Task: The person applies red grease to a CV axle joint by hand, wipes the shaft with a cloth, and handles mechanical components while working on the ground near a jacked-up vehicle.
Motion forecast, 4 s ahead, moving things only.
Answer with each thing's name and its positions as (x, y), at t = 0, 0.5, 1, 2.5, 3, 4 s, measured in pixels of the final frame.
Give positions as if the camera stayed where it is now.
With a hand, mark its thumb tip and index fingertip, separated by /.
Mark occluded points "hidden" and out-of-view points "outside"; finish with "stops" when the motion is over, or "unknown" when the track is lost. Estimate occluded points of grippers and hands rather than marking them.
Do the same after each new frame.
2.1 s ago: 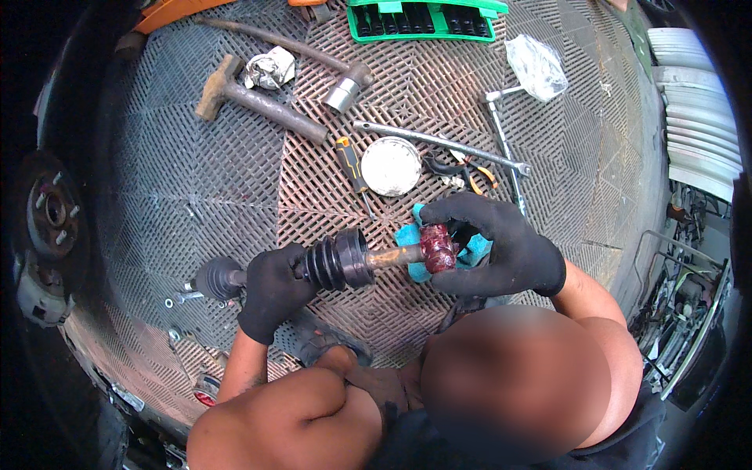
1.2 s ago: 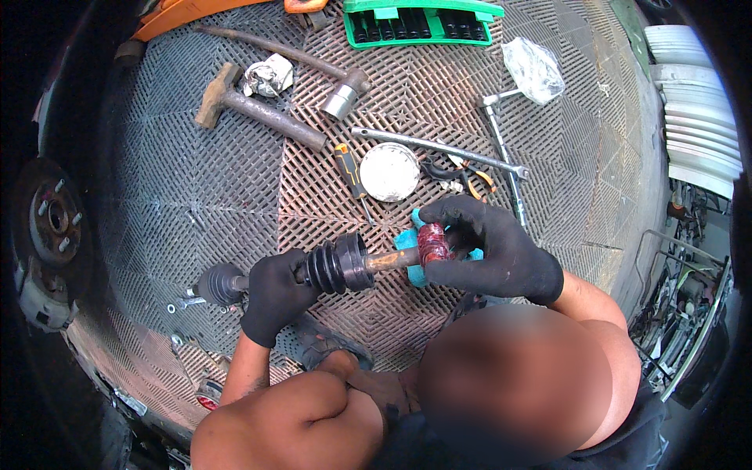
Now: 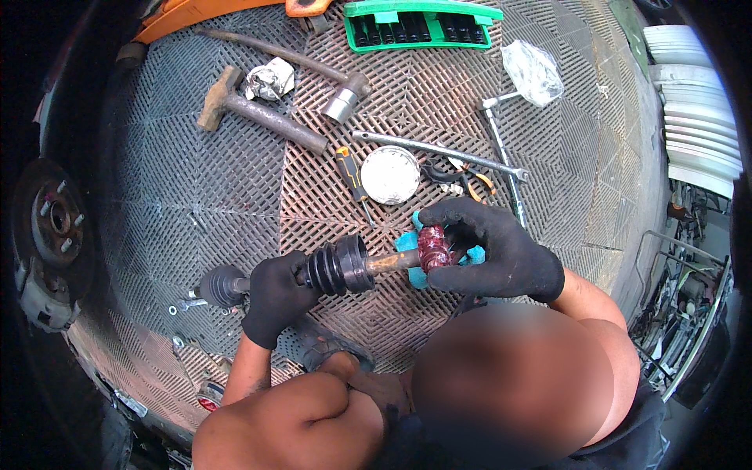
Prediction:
red-greased tripod joint: (434, 248) (436, 253) (438, 250) (443, 105) (453, 115) (446, 108)
right hand: (437, 284)/(427, 219) (440, 287)/(427, 218) (440, 288)/(429, 218) (442, 125)/(456, 92) (507, 122)/(520, 103) (454, 121)/(432, 101)

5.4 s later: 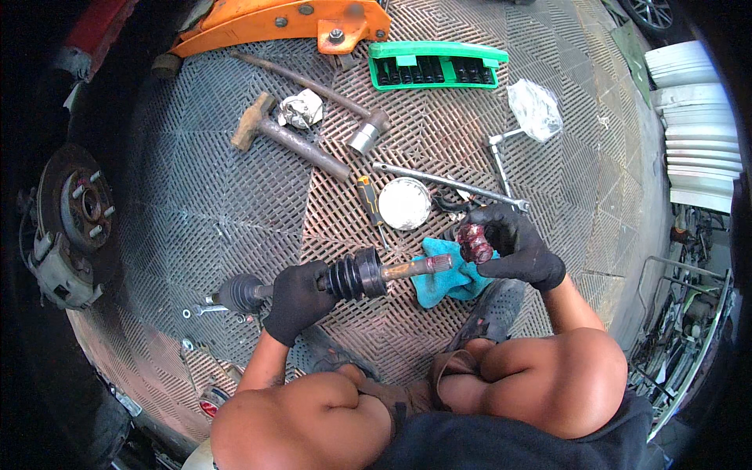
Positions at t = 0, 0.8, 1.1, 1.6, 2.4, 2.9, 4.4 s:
red-greased tripod joint: (475, 243) (444, 273) (440, 274) (440, 272) (474, 237) (451, 148) (437, 130)
right hand: (478, 275)/(468, 217) (449, 304)/(440, 246) (448, 301)/(437, 252) (443, 302)/(437, 250) (473, 265)/(467, 210) (457, 161)/(457, 146) (448, 266)/(443, 256)

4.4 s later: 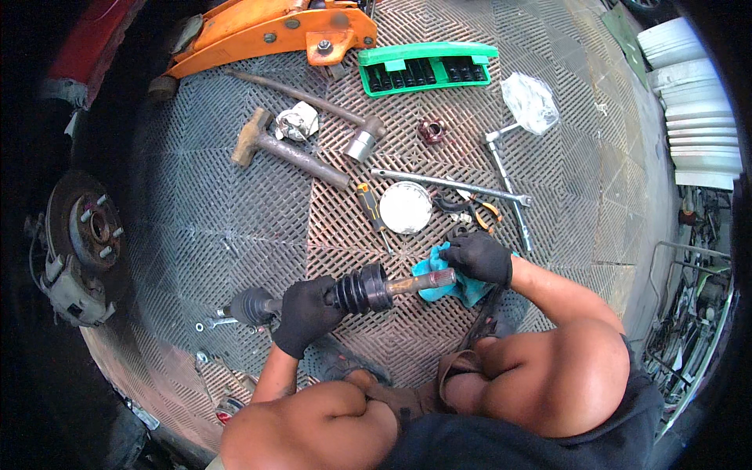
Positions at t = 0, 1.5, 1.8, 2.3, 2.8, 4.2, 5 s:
red-greased tripod joint: (431, 132) (431, 132) (431, 132) (431, 132) (431, 132) (469, 143) (459, 139)
teal cloth: (456, 275) (439, 231) (447, 238) (451, 226) stops
right hand: (453, 266)/(448, 257) (445, 218)/(455, 210) (443, 228)/(473, 218) (521, 151)/(466, 155) (446, 151)/(447, 111) (474, 154)/(482, 122) (467, 148)/(454, 136)

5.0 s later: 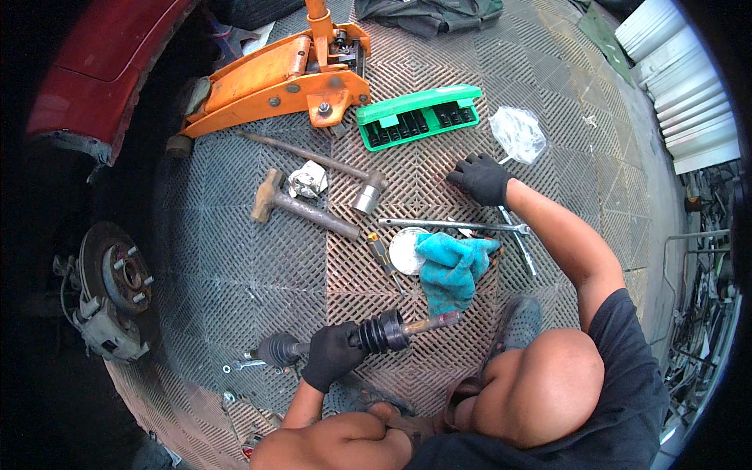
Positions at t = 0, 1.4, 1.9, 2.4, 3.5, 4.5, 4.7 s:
red-greased tripod joint: (456, 180) (460, 305) (442, 310) (445, 303) (447, 307) (474, 262) (474, 212)
right hand: (465, 187)/(452, 177) (471, 329)/(455, 286) (453, 331)/(437, 297) (445, 331)/(440, 288) (454, 334)/(441, 295) (476, 288)/(467, 245) (467, 228)/(472, 196)

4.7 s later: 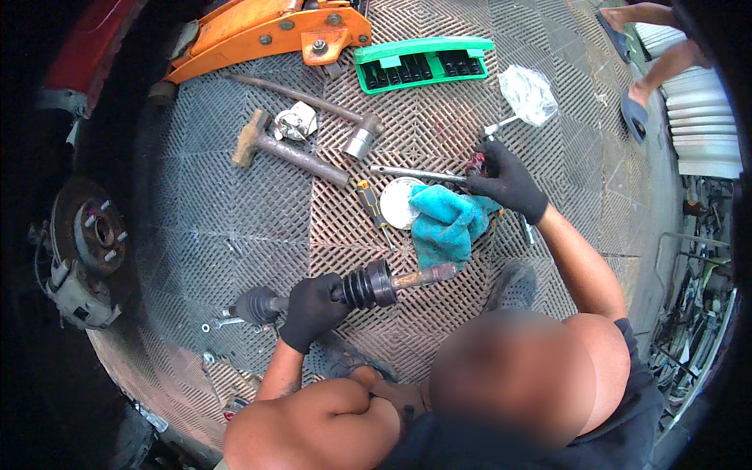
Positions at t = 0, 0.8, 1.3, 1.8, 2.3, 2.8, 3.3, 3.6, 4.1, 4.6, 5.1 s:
CV axle shaft with black boots: (340, 293) (337, 305) (322, 306) stops
red-greased tripod joint: (477, 167) (462, 145) stops
teal cloth: (449, 221) (437, 230) (408, 237) (230, 308) (156, 340) (153, 344) (196, 341) (202, 325) (209, 298) (392, 226) (490, 131)
left hand: (353, 300)/(342, 294) (371, 317)/(362, 304) (339, 275)/(346, 242) (263, 219)/(300, 188) (215, 248)/(242, 243) (318, 266)/(261, 212) (338, 267)/(306, 222) (325, 251)/(297, 218) (329, 271)/(342, 251) (268, 246)/(267, 244) (144, 400)/(135, 357)
right hand: (467, 184)/(474, 150) (464, 229)/(453, 195) (455, 165)/(464, 161) (351, 257)/(316, 250) (265, 248)/(255, 259) (256, 271)/(253, 258) (297, 281)/(302, 261) (317, 250)/(297, 233) (332, 227)/(308, 208) (387, 245)/(350, 209) (583, 262)/(582, 263)

